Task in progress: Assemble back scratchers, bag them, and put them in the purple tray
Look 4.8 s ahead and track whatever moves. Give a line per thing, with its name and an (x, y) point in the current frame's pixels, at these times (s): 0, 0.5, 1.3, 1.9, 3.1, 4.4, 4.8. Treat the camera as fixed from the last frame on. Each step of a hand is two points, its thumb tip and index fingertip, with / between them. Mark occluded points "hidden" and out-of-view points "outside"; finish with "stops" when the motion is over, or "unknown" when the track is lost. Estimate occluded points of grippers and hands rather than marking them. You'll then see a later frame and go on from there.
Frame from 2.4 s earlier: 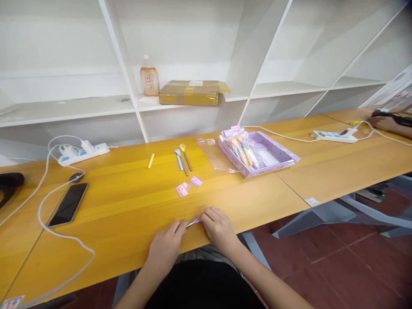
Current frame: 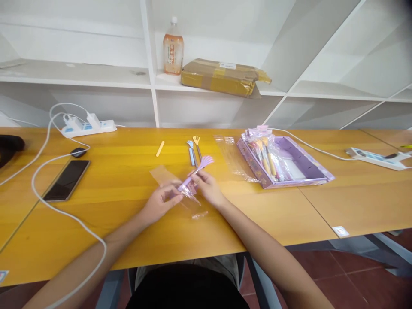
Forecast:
purple back scratcher: (192, 176) (185, 186) (183, 188) (166, 178) (158, 173) (169, 179) (177, 192)
clear plastic bag: (179, 191) (143, 176) (159, 178) (149, 171) (154, 170) (164, 171) (174, 183)
left hand: (182, 195)/(180, 199) (148, 169)/(147, 172) (166, 178)/(165, 177) (152, 169)/(151, 170) (174, 185)/(174, 187) (182, 199)/(180, 196) (173, 188)/(174, 181)
right hand: (190, 175)/(189, 178) (188, 188)/(185, 197) (184, 191)/(181, 191) (188, 197)/(184, 186) (185, 190)/(182, 183) (182, 197)/(186, 196) (187, 216)/(189, 212)

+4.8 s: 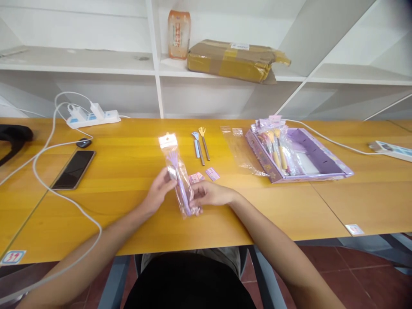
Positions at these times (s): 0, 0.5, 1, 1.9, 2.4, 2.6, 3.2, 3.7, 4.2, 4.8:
purple back scratcher: (181, 184) (183, 214) (184, 233) (183, 252) stops
clear plastic bag: (178, 175) (185, 209) (186, 231) (186, 239) stops
pink label card: (192, 179) (193, 179) (194, 178) (187, 179) (187, 190) (187, 190) (186, 198) (185, 207) stops
left hand: (178, 180)/(179, 173) (168, 168)/(167, 175) (174, 172)/(173, 183) (187, 193)/(186, 191) (188, 191)/(186, 189) (187, 191)/(186, 189) (185, 189)/(183, 187) (185, 189)/(183, 187) (185, 188)/(183, 186) (183, 186)/(182, 197)
right hand: (191, 209)/(193, 205) (189, 185)/(197, 186) (195, 186)/(198, 176) (190, 180)/(190, 180) (189, 192)/(190, 187) (189, 194)/(190, 187) (190, 195)/(189, 193) (190, 200)/(185, 202) (189, 221)/(178, 183) (191, 226)/(179, 199)

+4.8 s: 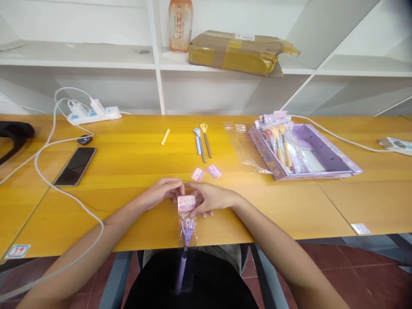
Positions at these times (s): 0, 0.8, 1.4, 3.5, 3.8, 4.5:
purple back scratcher: (185, 249) (185, 249) (185, 250) (299, 152) stops
clear plastic bag: (187, 238) (187, 238) (187, 240) (298, 149) stops
yellow back scratcher with metal shaft: (207, 140) (207, 140) (207, 140) (207, 140) (207, 140) (203, 121)
left hand: (184, 182)/(183, 194) (189, 208)/(188, 199) (188, 206)/(185, 196) (174, 177)/(176, 170) (173, 177)/(175, 171) (172, 180)/(176, 173)
right hand: (192, 223)/(179, 196) (190, 221)/(183, 201) (186, 207)/(192, 208) (299, 143)/(301, 144) (259, 123)/(254, 123) (194, 133)/(198, 128)

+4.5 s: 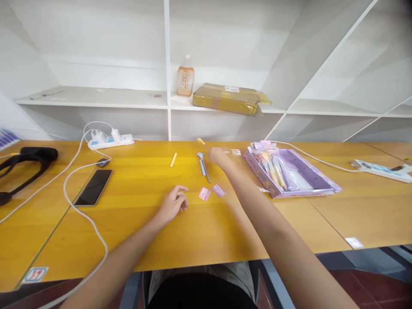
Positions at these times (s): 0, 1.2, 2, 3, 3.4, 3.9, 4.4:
yellow back scratcher with metal shaft: (207, 147) (179, 158) (218, 177) (217, 179) (217, 180) (217, 181) (211, 184)
yellow handle sleeve: (173, 160) hidden (185, 196) (185, 195) (186, 198) stops
left hand: (184, 198)/(187, 191) (189, 206)/(189, 198) (192, 197)/(193, 197) (189, 196)/(192, 190) (190, 199)/(194, 195) stops
right hand: (200, 157)/(202, 152) (185, 167)/(183, 170) (220, 169)/(210, 179) (217, 173)/(208, 182) (216, 175)/(207, 185) (236, 161)/(223, 167) (230, 165)/(217, 176)

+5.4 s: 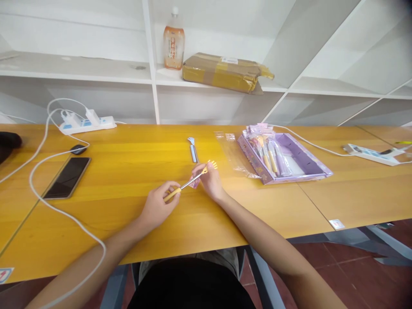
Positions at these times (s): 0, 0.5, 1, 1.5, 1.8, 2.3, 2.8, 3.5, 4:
yellow back scratcher with metal shaft: (194, 179) (191, 181) (189, 183) (184, 169) (196, 188) (184, 199) (197, 187) (202, 195) (199, 189)
yellow handle sleeve: (171, 195) (172, 195) (172, 195) (166, 182) (176, 197) (150, 202) (97, 195) (99, 204) (117, 202)
left hand: (179, 194)/(180, 189) (178, 194)/(179, 190) (178, 195)/(179, 191) (175, 182)/(178, 175) (182, 201)/(188, 193) (178, 203)/(174, 201) (125, 194)/(126, 195) (121, 201)/(118, 206) (141, 196)/(137, 204)
right hand: (210, 161)/(194, 174) (204, 166)/(189, 181) (202, 169)/(188, 185) (200, 167)/(202, 150) (209, 184)/(201, 179) (201, 196)/(200, 198) (272, 180)/(267, 184) (277, 190)/(273, 189) (256, 182)/(250, 184)

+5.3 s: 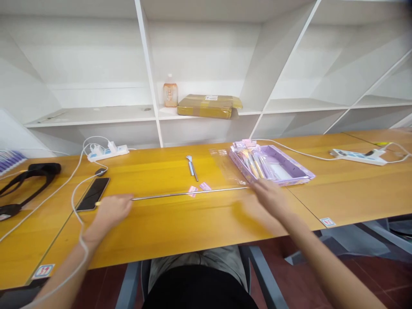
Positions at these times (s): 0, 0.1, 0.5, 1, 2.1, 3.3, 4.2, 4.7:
yellow back scratcher with metal shaft: (192, 193) (191, 196) (194, 200) (194, 202) (190, 219) (201, 217) (225, 216) (193, 187)
yellow handle sleeve: (113, 202) (109, 204) (110, 208) (112, 212) hidden (112, 232) (140, 232) (174, 198)
left hand: (134, 199)/(136, 202) (124, 201)/(126, 206) (125, 206)/(124, 213) (127, 210)/(127, 215) unknown
right hand: (248, 188)/(243, 191) (261, 187)/(257, 191) (260, 195)/(255, 191) (265, 197)/(258, 193) (200, 218)/(196, 218) (271, 208)/(265, 205) (304, 201)/(309, 196) (207, 184)/(205, 177)

